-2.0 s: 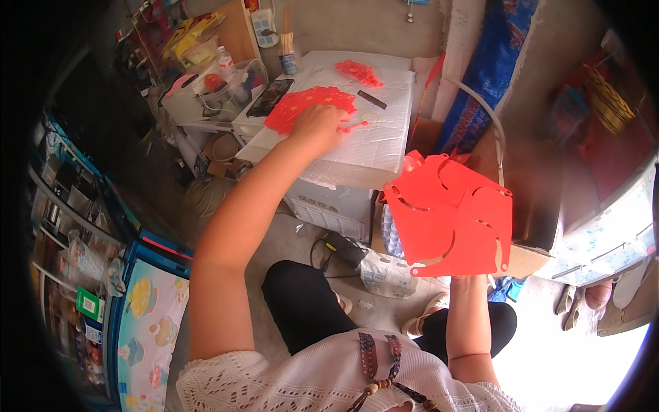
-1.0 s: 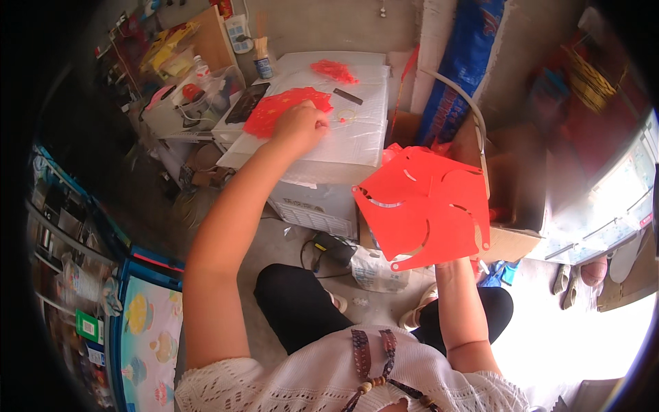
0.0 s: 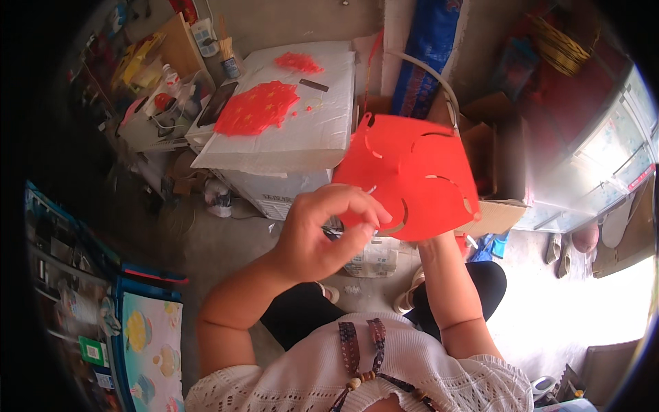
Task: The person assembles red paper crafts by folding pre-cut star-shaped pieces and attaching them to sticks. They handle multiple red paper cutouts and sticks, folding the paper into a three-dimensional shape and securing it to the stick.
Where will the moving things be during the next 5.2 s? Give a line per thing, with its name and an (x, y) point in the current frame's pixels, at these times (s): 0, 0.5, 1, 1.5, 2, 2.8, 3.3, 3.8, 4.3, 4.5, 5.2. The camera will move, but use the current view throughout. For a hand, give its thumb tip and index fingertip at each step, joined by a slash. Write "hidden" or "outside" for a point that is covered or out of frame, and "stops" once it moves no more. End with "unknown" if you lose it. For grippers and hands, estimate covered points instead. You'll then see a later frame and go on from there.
red pre-cut pinwheel sheet: (409, 177) (404, 189) (402, 189) (393, 202) (394, 182) (392, 191) (394, 201) (392, 203) (391, 204) (387, 205) (359, 199)
thin red plastic axle pin: (399, 168) (383, 192) (382, 195) (364, 196) (388, 158) (384, 182) (377, 203) (367, 212) (358, 214) (358, 208) (331, 189)
left hand: (366, 228)/(367, 226) (368, 206)/(368, 208) (368, 209)/(366, 208) (359, 205)/(354, 175) (394, 257)/(407, 227) (373, 240)/(376, 230) (362, 235)/(347, 193) (362, 243)/(351, 207) (356, 240)/(350, 214) (351, 226)/(354, 212) (335, 198)/(333, 195)
right hand: (412, 176)/(405, 161) (398, 199)/(406, 170) (396, 208)/(405, 182) (383, 209)/(384, 191) (395, 202)/(398, 181) (388, 209)/(398, 191) (386, 197)/(390, 178) (383, 204)/(388, 185) (373, 216)/(379, 195) (367, 229)/(373, 208) (388, 247)/(383, 243)

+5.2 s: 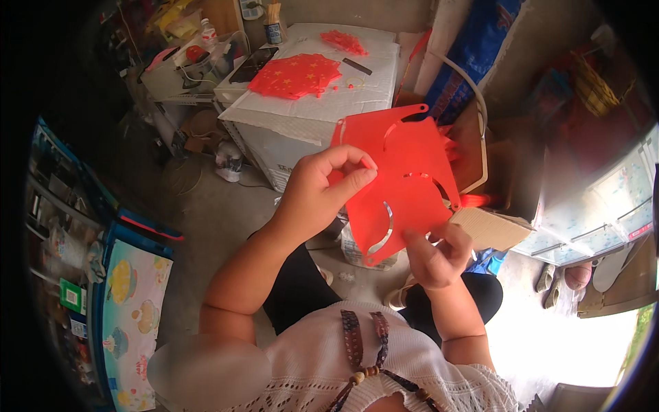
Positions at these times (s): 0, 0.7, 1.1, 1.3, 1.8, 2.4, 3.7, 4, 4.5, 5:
red pre-cut pinwheel sheet: (393, 180) (370, 164) (372, 170) (373, 170) (369, 169) (367, 171) (376, 201) (379, 205) (379, 201) (382, 185)
thin red plastic axle pin: (369, 165) (390, 193) (389, 190) (394, 193) (388, 188) hidden hidden hidden hidden hidden
left hand: (371, 174)/(368, 170) (373, 189)/(374, 183) (374, 188)/(372, 182) (375, 189)/(373, 182) (378, 190)/(379, 182) (375, 201)/(385, 195) (358, 207)/(356, 206) (364, 216)/(361, 211) (351, 211)/(356, 206) (355, 199)/(363, 191)
right hand: (409, 234)/(408, 228) (401, 200)/(413, 207) (398, 205)/(411, 212) (398, 204)/(408, 210) (401, 195)/(410, 209) (398, 195)/(408, 205) (442, 215)/(428, 204) (439, 229)/(430, 215) (427, 259)/(415, 255) (381, 260)/(375, 247)

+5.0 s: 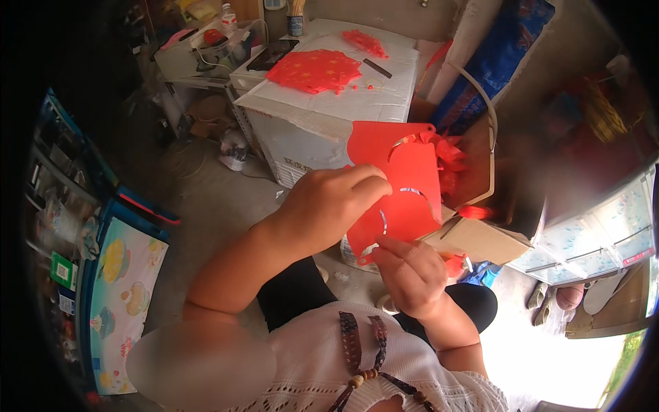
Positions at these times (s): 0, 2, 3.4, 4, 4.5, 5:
red pre-cut pinwheel sheet: (396, 188) (400, 180) (398, 208) (404, 189) (400, 195) (395, 213)
left hand: (369, 199)/(378, 192) (381, 209)/(389, 196) (383, 212)/(383, 205) (384, 216)/(392, 203) (380, 212)/(385, 204) (360, 220)/(369, 210)
right hand: (388, 262)/(384, 249) (398, 215)/(403, 208) (410, 214)/(418, 204) (404, 213)/(410, 207) (410, 220)/(412, 209) (447, 225)/(445, 213)

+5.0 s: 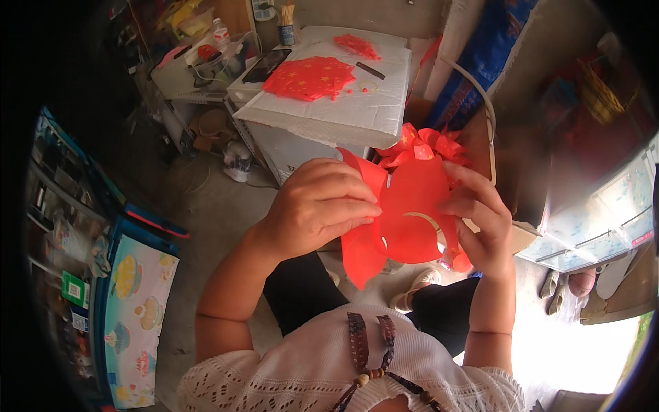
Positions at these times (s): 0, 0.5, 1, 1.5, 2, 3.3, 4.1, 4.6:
red pre-cut pinwheel sheet: (396, 211) (391, 221) (390, 222) (388, 221) (383, 221) (384, 208) (331, 213) (348, 212)
thin red plastic axle pin: hidden (395, 213) (389, 216) hidden hidden hidden (333, 208) (357, 201)
small red plastic cap: (348, 91) (348, 91) (348, 91) (348, 91) (348, 91) (348, 91) (351, 90) (340, 188)
left hand: (363, 221)/(370, 210) (376, 224)/(374, 213) (379, 222)/(377, 212) (378, 225)/(378, 213) (377, 223)/(376, 213) (375, 227)/(382, 215) (327, 214)/(328, 210) (347, 210)/(342, 208)
right hand: (449, 220)/(446, 208) (406, 222)/(421, 214) (404, 216)/(417, 216) (405, 217)/(411, 208) (398, 222)/(401, 215) (403, 226)/(399, 218) (361, 92)/(355, 91) (359, 194)/(347, 181)

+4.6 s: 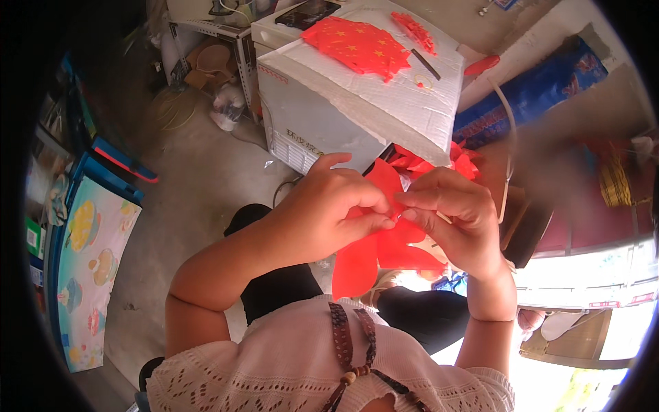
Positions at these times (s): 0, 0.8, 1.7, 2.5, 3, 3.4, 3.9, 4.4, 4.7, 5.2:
red pre-cut pinwheel sheet: (386, 232) (426, 294) (423, 289) (431, 285) (427, 281) (425, 284) (449, 276) (462, 259) (459, 230) (462, 205)
thin red plastic axle pin: (396, 219) (443, 269) hidden hidden hidden hidden hidden hidden hidden hidden
small red plastic cap: (402, 213) (459, 282) hidden hidden hidden hidden hidden hidden hidden hidden
left hand: (382, 226)/(376, 222) (427, 283)/(420, 274) (435, 274)/(427, 265) (444, 262)/(437, 258) (441, 253)/(433, 251) (441, 258)/(432, 254) (458, 264)/(451, 249) (448, 239)/(453, 234) (440, 230)/(452, 229) (419, 242)/(449, 230)
right hand: (406, 216)/(399, 199) (453, 267)/(452, 258) (456, 260)/(457, 247) (462, 246)/(465, 244) (462, 238)/(463, 239) (458, 245)/(459, 242) (481, 239)/(482, 232) (510, 281)/(500, 271) (462, 276)/(463, 274) (428, 285)/(436, 266)

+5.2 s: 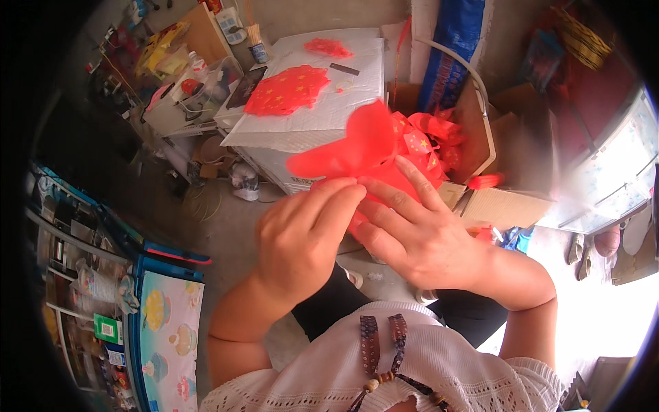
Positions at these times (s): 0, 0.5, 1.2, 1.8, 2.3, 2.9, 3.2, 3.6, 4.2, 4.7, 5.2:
red pre-cut pinwheel sheet: (362, 165) (361, 174) (355, 204) (358, 203) (364, 200) (371, 188) (383, 196) (352, 93) (313, 94) (306, 109) (331, 102)
left hand: (339, 211)/(353, 190) (344, 211)/(347, 198) (352, 219)/(353, 206) (359, 220)/(355, 208) (363, 215)/(362, 207) (368, 193)/(362, 177) (370, 199)/(367, 187) (345, 105)/(340, 94) (313, 63)/(311, 58) (310, 90)/(311, 84) (328, 91)/(323, 89)
right hand: (381, 245)/(372, 225) (377, 247)/(366, 236) (387, 208)/(382, 198) (387, 203)/(382, 196) (394, 198)/(383, 191) (385, 193)/(388, 178) (392, 191)/(394, 182) (363, 91)/(356, 74) (318, 61)/(310, 54) (323, 84)/(319, 79) (336, 82)/(332, 80)

